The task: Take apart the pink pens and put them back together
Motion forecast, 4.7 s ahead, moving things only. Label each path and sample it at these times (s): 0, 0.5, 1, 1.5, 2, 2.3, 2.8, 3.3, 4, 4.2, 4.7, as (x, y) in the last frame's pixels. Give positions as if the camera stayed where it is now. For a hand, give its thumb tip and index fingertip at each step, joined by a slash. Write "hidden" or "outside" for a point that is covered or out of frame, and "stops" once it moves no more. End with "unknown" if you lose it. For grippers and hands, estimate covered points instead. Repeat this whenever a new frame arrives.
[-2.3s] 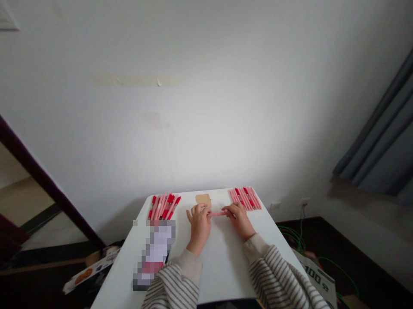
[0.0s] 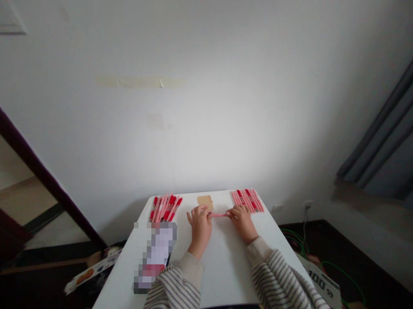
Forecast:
pink pen: (220, 215) (220, 215) (219, 214) (219, 215) (219, 215) (220, 214) (220, 213) (220, 213) (222, 211) (223, 210) (238, 210)
left hand: (210, 215)/(211, 214) (209, 215)/(211, 213) (211, 215)/(213, 214) (212, 215)/(214, 216) (212, 216)/(214, 213) (211, 215)/(215, 214) (210, 215)/(214, 213) (209, 215)/(213, 214) (213, 216)/(213, 212) (213, 216)/(214, 212) (219, 220)/(217, 214)
right hand: (226, 213)/(225, 214) (225, 213)/(225, 214) (227, 213)/(227, 212) (226, 213)/(226, 212) (227, 212)/(226, 211) (227, 212)/(227, 214) (227, 211)/(227, 211) (228, 210)/(226, 212) (229, 209)/(230, 204) (230, 208)/(231, 205) (250, 199)/(247, 199)

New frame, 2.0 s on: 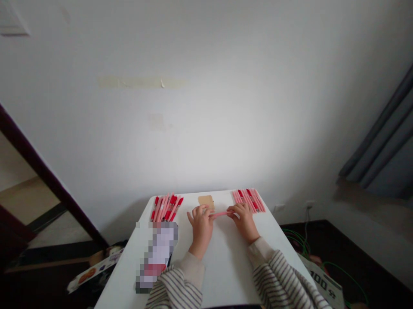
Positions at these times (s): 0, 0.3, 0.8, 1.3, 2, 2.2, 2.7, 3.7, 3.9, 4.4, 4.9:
pink pen: (221, 215) (221, 214) (221, 213) (221, 213) (223, 211) (224, 210) (239, 210) (241, 212) (241, 212) (241, 212) (238, 206)
left hand: (213, 216)/(215, 213) (212, 215)/(216, 214) (212, 215)/(215, 213) (211, 215)/(214, 213) (214, 215)/(215, 212) (215, 216)/(215, 212) (220, 220)/(219, 214) (221, 225)/(220, 218) (221, 225)/(219, 218) (215, 221)/(212, 210) (213, 220)/(215, 215)
right hand: (228, 212)/(227, 211) (228, 212)/(229, 214) (229, 211)/(229, 210) (229, 210)/(228, 212) (230, 209)/(231, 204) (232, 208)/(232, 205) (252, 199)/(248, 199) (253, 200)/(250, 207) (252, 200)/(250, 207) (254, 198)/(249, 203) (246, 200)/(242, 200)

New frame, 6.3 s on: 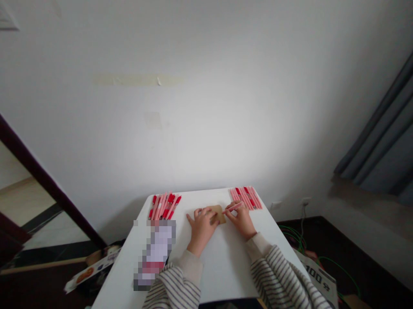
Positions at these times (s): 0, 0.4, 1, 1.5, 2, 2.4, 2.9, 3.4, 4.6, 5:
pink pen: (234, 207) (233, 208) (233, 207) (235, 206) (238, 203) (241, 204) (244, 207) (243, 207) (222, 210) (221, 207)
small brown paper pad: (216, 215) (216, 215) (216, 215) (216, 214) (211, 211) (205, 203) stops
left hand: (217, 221)/(217, 214) (217, 222)/(217, 215) (217, 222)/(216, 215) (217, 222)/(216, 215) (212, 217)/(213, 211) (204, 209)/(207, 203) (208, 211)/(208, 205) (214, 214)/(214, 208) (212, 208)/(213, 206) (210, 206)/(211, 202)
right hand: (226, 210)/(225, 212) (225, 210)/(225, 212) (227, 209)/(227, 211) (229, 206)/(227, 208) (235, 201)/(230, 202) (237, 202)/(233, 209) (254, 197)/(240, 206) (254, 196)/(242, 206) (225, 213)/(223, 210) (233, 212)/(228, 209)

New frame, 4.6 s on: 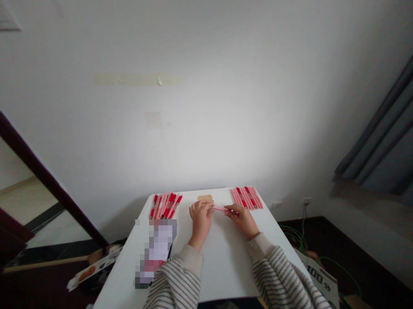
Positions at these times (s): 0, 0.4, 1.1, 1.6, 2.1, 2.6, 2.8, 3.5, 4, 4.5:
pink pen: (223, 209) (222, 206) (233, 198) stops
left hand: (213, 208)/(214, 206) (211, 206)/(212, 202) (225, 201)/(225, 197) (229, 202)/(229, 198) (230, 204)/(230, 198) (231, 204)/(231, 198) (230, 204)/(230, 198) (208, 207)/(209, 203) (191, 209)/(189, 206) (186, 209)/(183, 206)
right hand: (226, 212)/(223, 209) (234, 211)/(228, 208) (239, 204)/(238, 203) (235, 207)/(235, 207) (236, 208)/(234, 207) (236, 208)/(235, 207) (236, 209)/(235, 207) (234, 210)/(230, 207) (227, 210)/(224, 208) (222, 206)/(219, 206)

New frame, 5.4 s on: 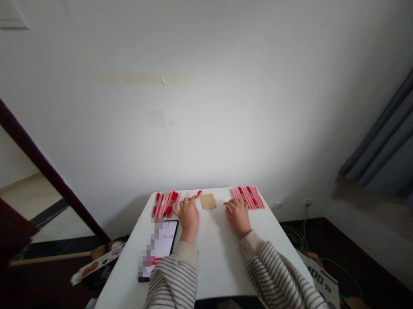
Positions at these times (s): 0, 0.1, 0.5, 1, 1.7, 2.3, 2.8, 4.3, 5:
pink pen body with red grip: (191, 200) (197, 202) (212, 209) stops
red and clear pen end section: (199, 193) (205, 195) (223, 207) (227, 205) (228, 206) (228, 205) (230, 205) (231, 205) (236, 202)
left hand: (193, 203)/(195, 197) (198, 204)/(201, 198) (213, 210)/(218, 205) (210, 210)/(212, 206) (211, 210)/(211, 208) (209, 209)/(210, 210) (208, 209)/(210, 209) (212, 212)/(212, 210) (207, 209)/(208, 209)
right hand: (228, 207)/(224, 204) (228, 206)/(225, 202) (224, 208)/(223, 201) (231, 204)/(228, 204) (230, 205)/(227, 205) (231, 202)/(228, 204) (234, 203)/(230, 203) (234, 203)/(230, 203) (240, 203)/(236, 200)

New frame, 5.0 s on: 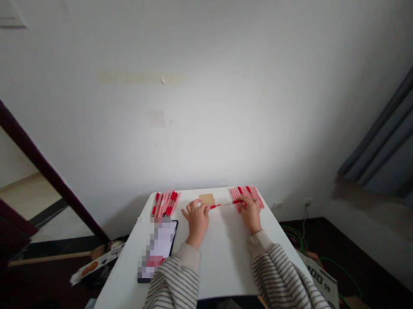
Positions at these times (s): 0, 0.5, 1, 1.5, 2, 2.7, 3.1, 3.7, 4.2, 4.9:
left hand: (207, 209)/(208, 209) (208, 210)/(208, 210) (208, 214)/(206, 211) (210, 214)/(207, 212) (215, 215)/(214, 217) (214, 214)/(211, 213) (216, 213)/(214, 208) (221, 211)/(220, 209) (219, 210)/(220, 209) (217, 209)/(217, 207)

